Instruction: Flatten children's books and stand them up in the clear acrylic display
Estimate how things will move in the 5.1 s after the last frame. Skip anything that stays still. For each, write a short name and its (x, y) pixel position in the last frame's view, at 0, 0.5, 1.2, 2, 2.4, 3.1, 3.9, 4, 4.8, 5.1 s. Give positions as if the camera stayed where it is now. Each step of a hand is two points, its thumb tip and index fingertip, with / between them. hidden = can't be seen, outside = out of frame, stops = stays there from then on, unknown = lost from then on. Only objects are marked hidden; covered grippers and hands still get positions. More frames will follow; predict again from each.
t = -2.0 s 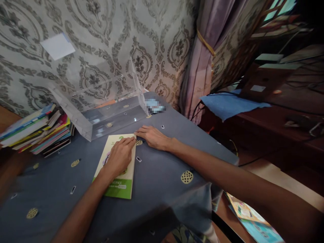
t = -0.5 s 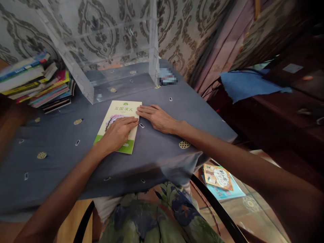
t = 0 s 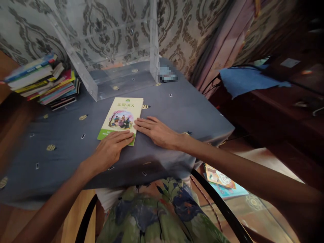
left hand: (121, 143)/(136, 138) (119, 152)/(134, 145) (94, 147)/(105, 139) (103, 155)/(111, 144) (103, 152)/(112, 141) (104, 137)/(114, 128) (108, 118)/(115, 114) stops
right hand: (151, 133)/(132, 128) (148, 149)/(130, 141) (142, 154)/(127, 149) (111, 152)/(104, 138) (109, 126)/(104, 115) (110, 124)/(106, 117) (113, 114)/(108, 110) stops

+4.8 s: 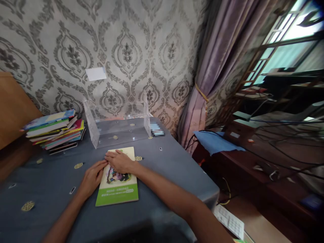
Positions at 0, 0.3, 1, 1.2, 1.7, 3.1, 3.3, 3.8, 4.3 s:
left hand: (102, 169)/(109, 164) (102, 169)/(109, 165) (102, 169)/(110, 164) (102, 169)/(110, 164) (104, 163)/(111, 159) (136, 152)/(132, 150) (134, 154)/(132, 152) (133, 157)/(129, 158) (132, 155)/(129, 159)
right hand: (108, 163)/(104, 159) (108, 164)/(104, 160) (108, 163)/(105, 159) (109, 163)/(105, 159) (109, 162)/(106, 155) (137, 150)/(130, 145) (137, 149)/(131, 145) stops

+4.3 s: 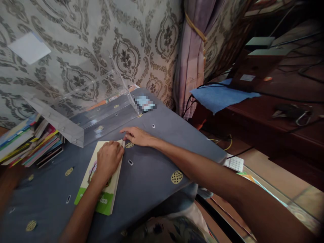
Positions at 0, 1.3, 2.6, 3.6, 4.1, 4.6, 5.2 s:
left hand: (121, 146)/(119, 150) (120, 147)/(120, 151) (113, 155)/(125, 146) (126, 205)/(126, 172) (111, 146)/(117, 137) stops
right hand: (128, 136)/(119, 133) (126, 138)/(118, 135) (125, 140)/(119, 138) (123, 143)/(117, 142) (119, 147)/(113, 142) (120, 148)/(113, 143) (121, 151)/(114, 146)

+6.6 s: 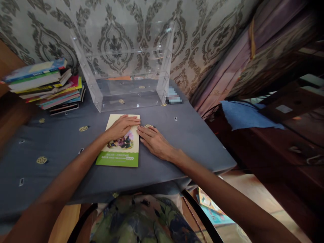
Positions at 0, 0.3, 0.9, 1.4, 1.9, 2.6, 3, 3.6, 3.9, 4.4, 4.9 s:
left hand: (132, 125)/(141, 124) (132, 127)/(142, 125) (130, 132)/(141, 131) (128, 138)/(142, 137) (128, 145)/(142, 146) (126, 155)/(142, 155) (123, 179)/(139, 164) (120, 183)/(135, 165) (115, 184)/(130, 164) (97, 182)/(109, 163) (95, 182)/(104, 169)
right hand: (141, 139)/(134, 132) (141, 141)/(134, 134) (142, 146)/(133, 140) (143, 155)/(133, 148) (144, 163)/(132, 157) (145, 173)/(132, 164) (147, 180)/(133, 168) (144, 179)/(130, 169) (142, 178)/(130, 168) (137, 177)/(127, 170) (95, 188)/(93, 165)

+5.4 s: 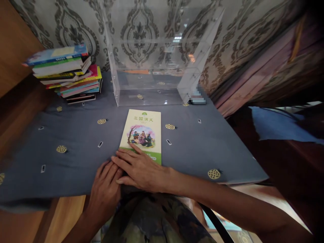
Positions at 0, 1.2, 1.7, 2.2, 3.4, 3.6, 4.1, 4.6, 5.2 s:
cream and green children's book: (142, 134) (142, 134) (142, 134) (142, 134) (142, 134) (142, 135) (144, 131) (145, 130) (148, 130)
left hand: (118, 176)/(126, 166) (121, 146)/(131, 138) (130, 122)/(134, 117) (129, 121)/(134, 115) (129, 119)/(130, 111) (133, 119)/(134, 115) (129, 113)/(130, 108) (128, 111)/(131, 107) (131, 113)/(136, 113)
right hand: (114, 184)/(112, 159) (128, 131)/(124, 124) (147, 118)/(144, 112) (150, 129)/(150, 118) (150, 127)/(150, 117) (151, 126)/(150, 116) (155, 118)/(154, 110) (160, 116)/(153, 116) (162, 114)/(157, 116)

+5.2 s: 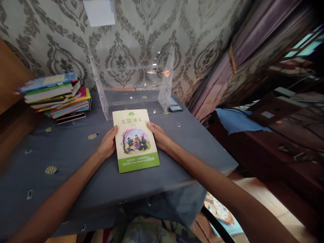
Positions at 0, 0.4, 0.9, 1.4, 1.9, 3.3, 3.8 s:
cream and green children's book: (135, 138) (136, 138) (135, 138) (143, 125) (154, 92) outside outside
left hand: (119, 125)/(124, 125) (120, 125)/(125, 126) (118, 124)/(124, 125) (125, 110)/(130, 112) (133, 76)/(140, 78) outside outside
right hand: (145, 123)/(142, 125) (147, 123)/(143, 126) (147, 123)/(142, 126) (155, 110)/(149, 114) (165, 78)/(160, 88) outside outside

